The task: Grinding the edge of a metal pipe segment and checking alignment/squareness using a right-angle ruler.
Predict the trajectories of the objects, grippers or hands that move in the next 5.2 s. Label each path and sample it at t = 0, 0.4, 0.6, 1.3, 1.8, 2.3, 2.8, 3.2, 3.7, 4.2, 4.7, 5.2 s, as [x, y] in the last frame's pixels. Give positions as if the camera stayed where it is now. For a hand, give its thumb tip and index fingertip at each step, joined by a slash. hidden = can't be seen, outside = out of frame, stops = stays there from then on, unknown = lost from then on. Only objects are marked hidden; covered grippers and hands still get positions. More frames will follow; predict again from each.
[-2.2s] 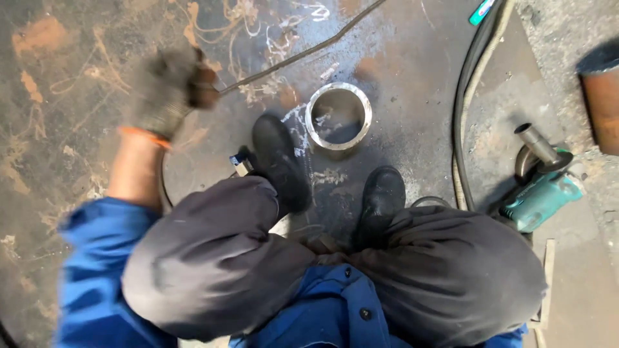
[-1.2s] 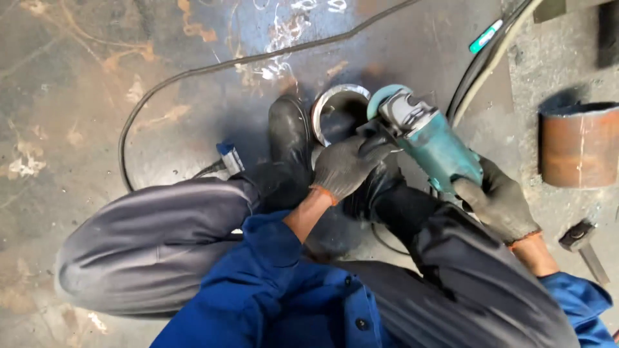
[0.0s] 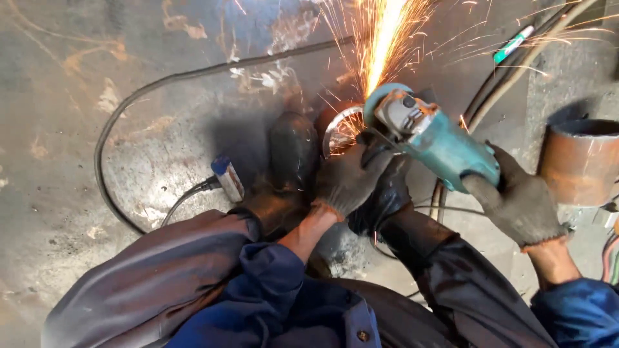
teal angle grinder: [432, 138] [435, 139] [433, 141] [432, 136] [416, 140] [413, 139] [407, 140] [405, 137] [415, 123] [404, 141] [408, 146] [402, 152]
left hand: [393, 157]/[375, 160] [395, 159]/[381, 160] [393, 160]/[381, 163] [384, 160]/[375, 160] [377, 161]/[366, 166] [373, 164]/[361, 166] [369, 163]/[357, 151] [368, 168]/[356, 158] [373, 164]/[361, 165] [373, 176]/[365, 172] [373, 175]/[360, 167] [374, 180]/[361, 174]
right hand: [466, 183]/[492, 149] [469, 184]/[498, 150] [465, 182]/[493, 147] [461, 174]/[492, 137] [453, 175]/[483, 134] [449, 175]/[477, 129] [445, 171]/[468, 122] [448, 172]/[467, 122] [448, 165]/[468, 120] [448, 166]/[464, 118] [447, 178]/[464, 130] [445, 159]/[466, 113]

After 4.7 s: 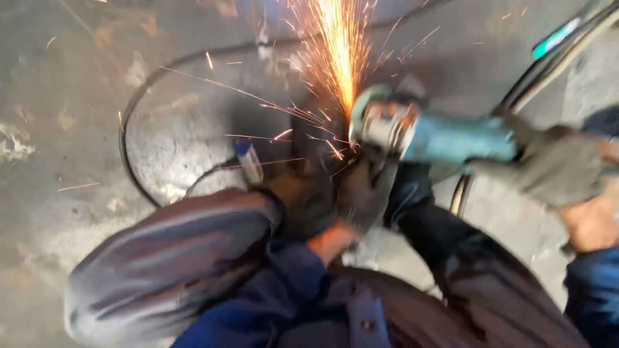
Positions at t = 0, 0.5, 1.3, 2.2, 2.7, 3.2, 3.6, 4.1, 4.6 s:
teal angle grinder: [431, 132] [425, 139] [454, 129] [441, 119] [427, 129] [441, 112] [452, 110] [476, 131] [474, 126]
left hand: [394, 160]/[379, 152] [393, 166]/[379, 160] [412, 157]/[405, 156] [401, 154]/[384, 156] [391, 157]/[382, 155] [398, 154]/[387, 151] [403, 156]/[390, 155] [430, 151]/[424, 141] [428, 148]/[414, 154]
right hand: [469, 168]/[492, 119] [471, 148]/[498, 100] [489, 159]/[519, 122] [475, 151]/[505, 103] [464, 163]/[490, 113] [477, 153]/[507, 104] [482, 150]/[510, 116] [506, 165]/[541, 131] [502, 162]/[538, 134]

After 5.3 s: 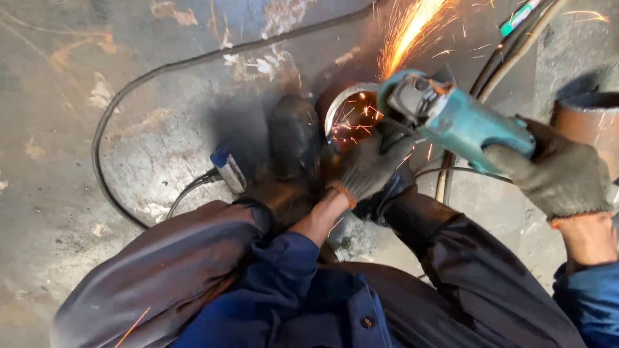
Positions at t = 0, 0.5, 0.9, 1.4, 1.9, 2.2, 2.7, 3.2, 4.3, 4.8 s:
teal angle grinder: [455, 119] [438, 122] [439, 125] [434, 122] [444, 131] [436, 119] [433, 124] [440, 127] [448, 118] [416, 119]
left hand: [408, 150]/[403, 145] [401, 147]/[391, 154] [403, 151]/[399, 147] [398, 148]/[385, 155] [406, 151]/[398, 145] [402, 148]/[396, 152] [396, 148]/[383, 153] [401, 150]/[393, 144] [406, 150]/[396, 156] [384, 154]/[376, 166]
right hand: [486, 155]/[517, 126] [478, 152]/[510, 119] [479, 156]/[508, 127] [471, 157]/[500, 122] [478, 160]/[505, 134] [475, 153]/[498, 125] [470, 153]/[494, 123] [473, 154]/[500, 124] [482, 151]/[507, 120] [457, 141]/[484, 100]

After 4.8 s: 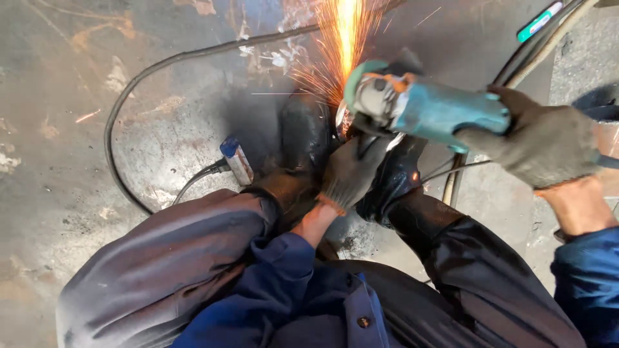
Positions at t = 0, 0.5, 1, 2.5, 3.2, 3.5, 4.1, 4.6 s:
teal angle grinder: [425, 108] [423, 115] [428, 108] [446, 101] [454, 115] [448, 109] [456, 128] [452, 133]
left hand: [391, 142]/[381, 156] [387, 149]/[374, 149] [392, 154]/[383, 157] [413, 125]/[396, 138] [417, 137]/[403, 136] [414, 129]/[400, 133] [426, 142]/[413, 145] [424, 144]/[405, 139]
right hand: [466, 131]/[496, 90] [462, 146]/[488, 96] [466, 135]/[499, 79] [484, 133]/[509, 115] [485, 145]/[507, 128] [483, 142]/[509, 125] [487, 157]/[504, 147] [487, 160]/[502, 152]

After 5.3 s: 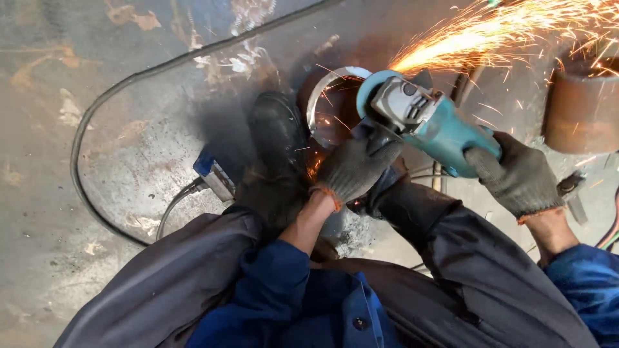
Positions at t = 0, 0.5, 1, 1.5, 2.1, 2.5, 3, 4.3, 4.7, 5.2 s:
teal angle grinder: [429, 124] [433, 139] [430, 148] [434, 137] [433, 130] [433, 123] [436, 128] [420, 92] [417, 86] [396, 97]
left hand: [402, 152]/[392, 157] [405, 160]/[387, 157] [410, 163]/[402, 143] [413, 157]/[405, 133] [407, 153]/[393, 142] [405, 147]/[393, 132] [406, 147]/[397, 133] [385, 128]/[373, 152] [383, 131]/[376, 145] [373, 136]/[365, 154]
right hand: [471, 157]/[485, 145] [475, 161]/[483, 152] [473, 169]/[476, 161] [479, 166]/[480, 157] [473, 158]/[483, 150] [474, 149]/[483, 143] [476, 147]/[485, 141] [462, 112]/[495, 90] [464, 107]/[492, 80] [442, 110]/[472, 66]

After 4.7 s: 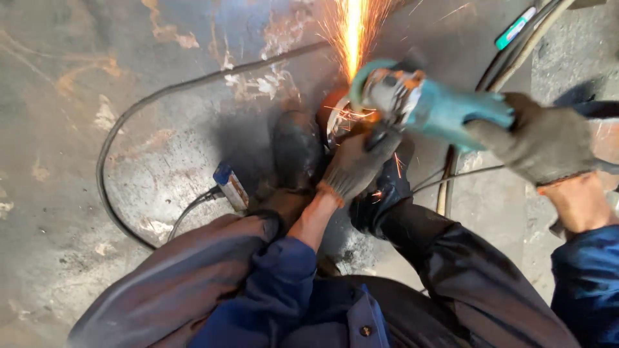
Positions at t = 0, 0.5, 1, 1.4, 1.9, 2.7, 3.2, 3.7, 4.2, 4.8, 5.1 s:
teal angle grinder: [429, 105] [411, 114] [413, 107] [424, 95] [425, 109] [423, 109] [412, 132] [427, 110] [415, 127] [441, 108] [428, 103]
left hand: [398, 144]/[389, 159] [388, 148]/[379, 167] [388, 148]/[379, 159] [393, 146]/[382, 151] [396, 154]/[388, 150] [394, 152]/[385, 173] [393, 161]/[385, 162] [397, 156]/[385, 166] [397, 167]/[389, 166] [406, 141]/[397, 148] [398, 139]/[391, 156]
right hand: [474, 125]/[498, 104] [453, 127]/[480, 89] [472, 121]/[499, 89] [464, 127]/[483, 84] [464, 126]/[485, 87] [466, 121]/[490, 83] [471, 140]/[469, 113] [466, 127]/[479, 97] [467, 138]/[480, 98] [482, 124]/[499, 106] [471, 126]/[501, 100]

